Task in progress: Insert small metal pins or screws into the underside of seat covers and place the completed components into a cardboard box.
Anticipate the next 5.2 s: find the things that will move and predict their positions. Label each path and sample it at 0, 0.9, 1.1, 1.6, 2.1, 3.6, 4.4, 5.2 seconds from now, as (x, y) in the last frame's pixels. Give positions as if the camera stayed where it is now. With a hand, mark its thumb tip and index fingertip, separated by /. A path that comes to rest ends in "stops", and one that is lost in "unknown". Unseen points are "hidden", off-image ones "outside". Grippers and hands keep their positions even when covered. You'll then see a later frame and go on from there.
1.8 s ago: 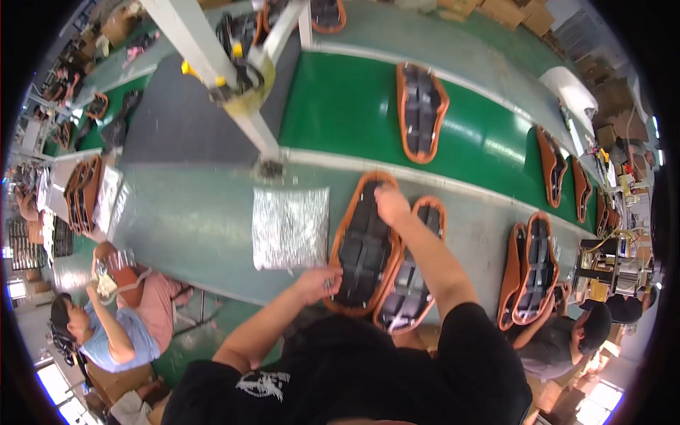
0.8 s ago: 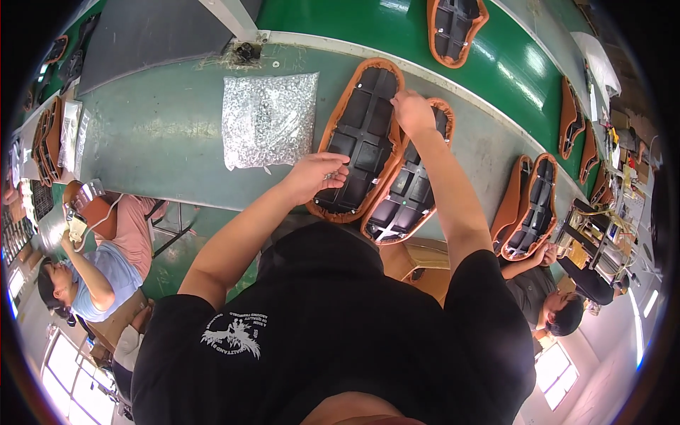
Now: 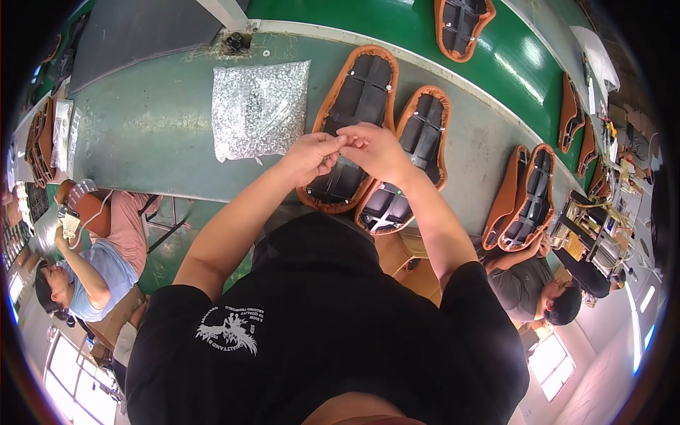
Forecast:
handful of small metal screws: (325, 159) (318, 177) (319, 176) (316, 174) (323, 204) hidden hidden hidden
left hand: (340, 136)/(336, 146) (323, 162)/(331, 163) (327, 162)/(333, 166) (320, 159)/(330, 158) (330, 185)/(336, 192) (292, 219)/(293, 226) (301, 218)/(307, 219) (284, 223)/(286, 225)
right hand: (344, 146)/(340, 139) (353, 74)/(354, 73) (351, 74)/(356, 71) (365, 94)/(362, 88) (337, 199)/(337, 193) (352, 198)/(356, 196) (310, 216)/(310, 210) (318, 192)/(318, 188)

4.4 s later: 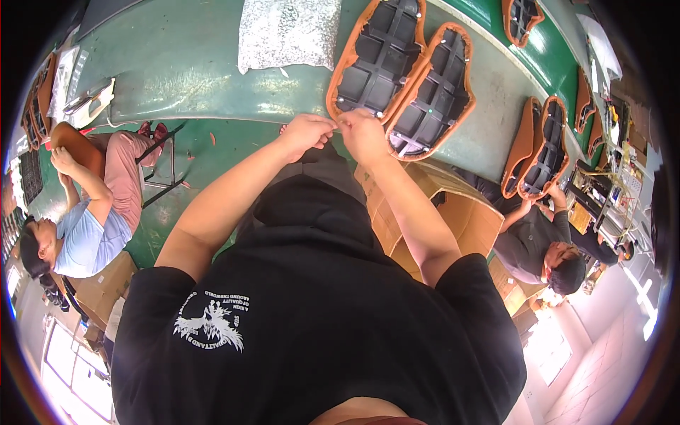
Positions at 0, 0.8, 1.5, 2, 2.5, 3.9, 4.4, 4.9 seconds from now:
brown seat with black underside: (377, 58) (377, 58) (377, 58) (377, 58) (377, 58) (407, 8) outside outside
brown seat with black underside: (435, 91) (435, 91) (435, 91) (435, 91) (435, 91) (435, 91) (435, 91) (417, 74)
left hand: (330, 128)/(335, 131) (308, 138)/(308, 143) (310, 139)/(311, 143) (306, 139)/(305, 144) (307, 141)/(309, 145) (274, 82)/(275, 84) (290, 34)/(286, 39) (285, 25)/(281, 22)
right hand: (340, 124)/(340, 119) (347, 106)/(347, 102) (339, 100)/(346, 101) (360, 115)/(361, 108) (384, 125)/(383, 119) (370, 68)/(361, 70) (452, 43)/(457, 36) (443, 71)/(438, 81)

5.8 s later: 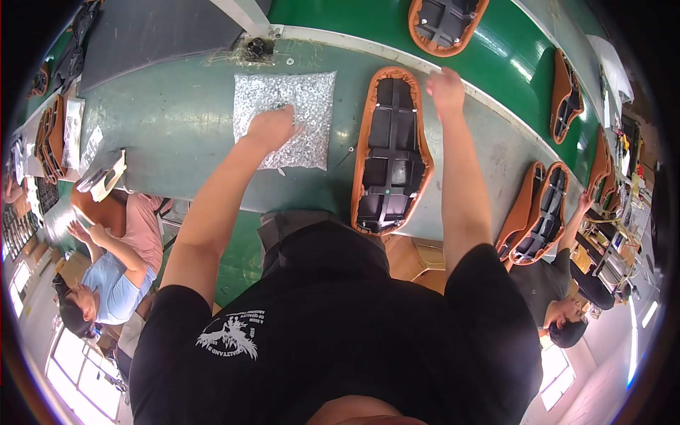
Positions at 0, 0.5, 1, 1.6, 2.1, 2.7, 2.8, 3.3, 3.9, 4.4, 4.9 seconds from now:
brown seat with black underside: (392, 151) (378, 145) stops
left hand: (299, 127)/(283, 118) (282, 111)/(273, 105) (312, 158)/(317, 167) (328, 167)/(339, 177) (340, 171)/(344, 182) (337, 178)/(346, 184) (336, 177)/(347, 185) (341, 184)/(349, 189) (341, 185)/(349, 187) (341, 177)/(343, 184) (345, 174)/(347, 181)
right hand: (430, 73)/(436, 74) (401, 173)/(406, 175) (318, 184)/(320, 166) (317, 207)/(309, 195) (386, 140)/(387, 128) (376, 89)/(374, 87) (378, 90)/(374, 89) (365, 85)/(380, 88) (369, 84)/(373, 80) (380, 94)/(380, 85) (384, 100)/(385, 86)

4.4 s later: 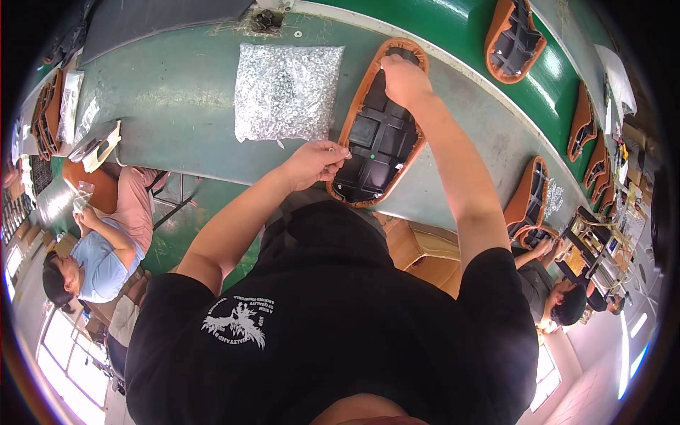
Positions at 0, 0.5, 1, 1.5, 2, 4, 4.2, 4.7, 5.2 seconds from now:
handful of small metal screws: (330, 165) (335, 164) (352, 139) (347, 160) (348, 173) (334, 207) (325, 207) stops
left hand: (345, 151)/(346, 159) (349, 148)/(350, 155) (368, 130)/(366, 137) (361, 157)/(366, 160) (361, 164)/(367, 165) (351, 193)/(357, 198) (338, 196)/(344, 199) (338, 198)/(344, 199) (337, 195)/(338, 200)
right hand: (389, 73)/(390, 65) (393, 79)/(394, 66) (371, 141)/(371, 134) (424, 84)/(420, 78) (422, 86)/(425, 87) (383, 198)/(382, 191) (381, 197)/(380, 190) (379, 202)/(375, 194) (371, 192)/(380, 197)

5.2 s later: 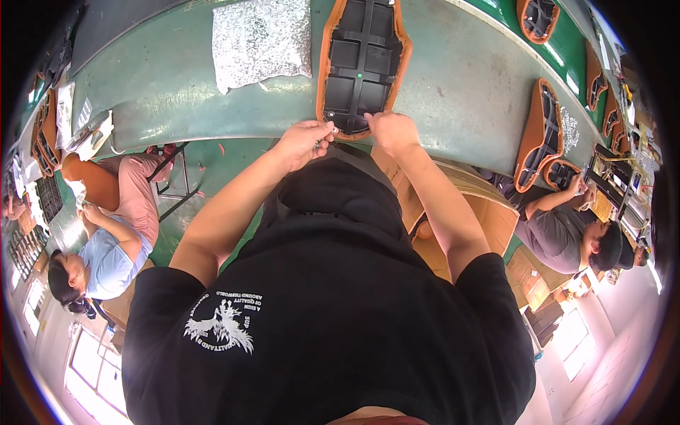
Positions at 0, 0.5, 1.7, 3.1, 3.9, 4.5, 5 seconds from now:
brown seat with black underside: (362, 61) (362, 61) (362, 61) (362, 61) outside outside outside
handful of small metal screws: (318, 145) (315, 145) (301, 133) (329, 114) hidden hidden hidden
left hand: (329, 125)/(332, 131) (328, 129)/(328, 135) (307, 120)/(314, 122) (325, 118)/(327, 114) (289, 113)/(294, 110) (317, 98)/(319, 98) (335, 152)/(334, 154)
right hand: (368, 122)/(380, 128) (374, 140)/(372, 128) (332, 122)/(336, 118) (413, 51)/(412, 57) outside/(424, 0) (427, 75)/(437, 68) (397, 228)/(394, 230)

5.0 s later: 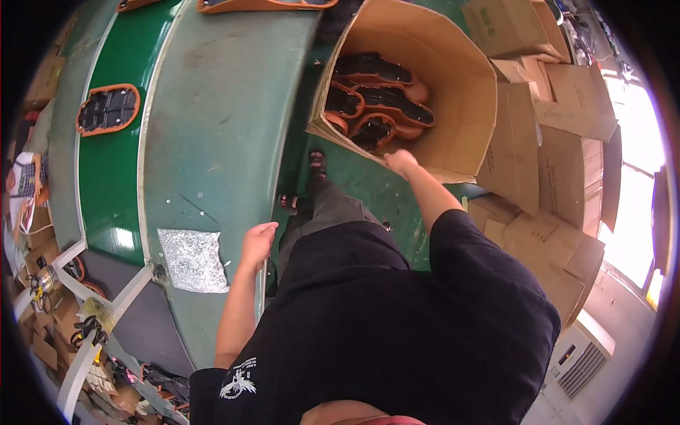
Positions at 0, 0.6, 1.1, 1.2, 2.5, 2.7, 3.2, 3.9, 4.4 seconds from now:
pair of brown seats with black undersides: (387, 113) (396, 115) (392, 112) (395, 115) (444, 90) (456, 92) (462, 100) (483, 91) (468, 72)
brown seat with black underside: (335, 123) (335, 123) (336, 120) (332, 124) (340, 115) (338, 115) (337, 118) (361, 112) (283, 149)
left hand: (272, 226)/(278, 224) (374, 142)/(370, 161) (337, 131)/(337, 138) (328, 130)/(328, 137) (340, 118)/(341, 124) (345, 116)/(346, 122) (348, 117)/(349, 115) (355, 110)/(358, 119) (218, 227)/(218, 246)
right hand: (384, 152)/(389, 153) (393, 135)/(392, 124) (388, 128)/(386, 123) (389, 132)/(387, 127) (469, 106)/(472, 106) (492, 112)/(492, 112) (500, 118)/(500, 112) (524, 120)/(524, 115) (544, 116)/(539, 96)

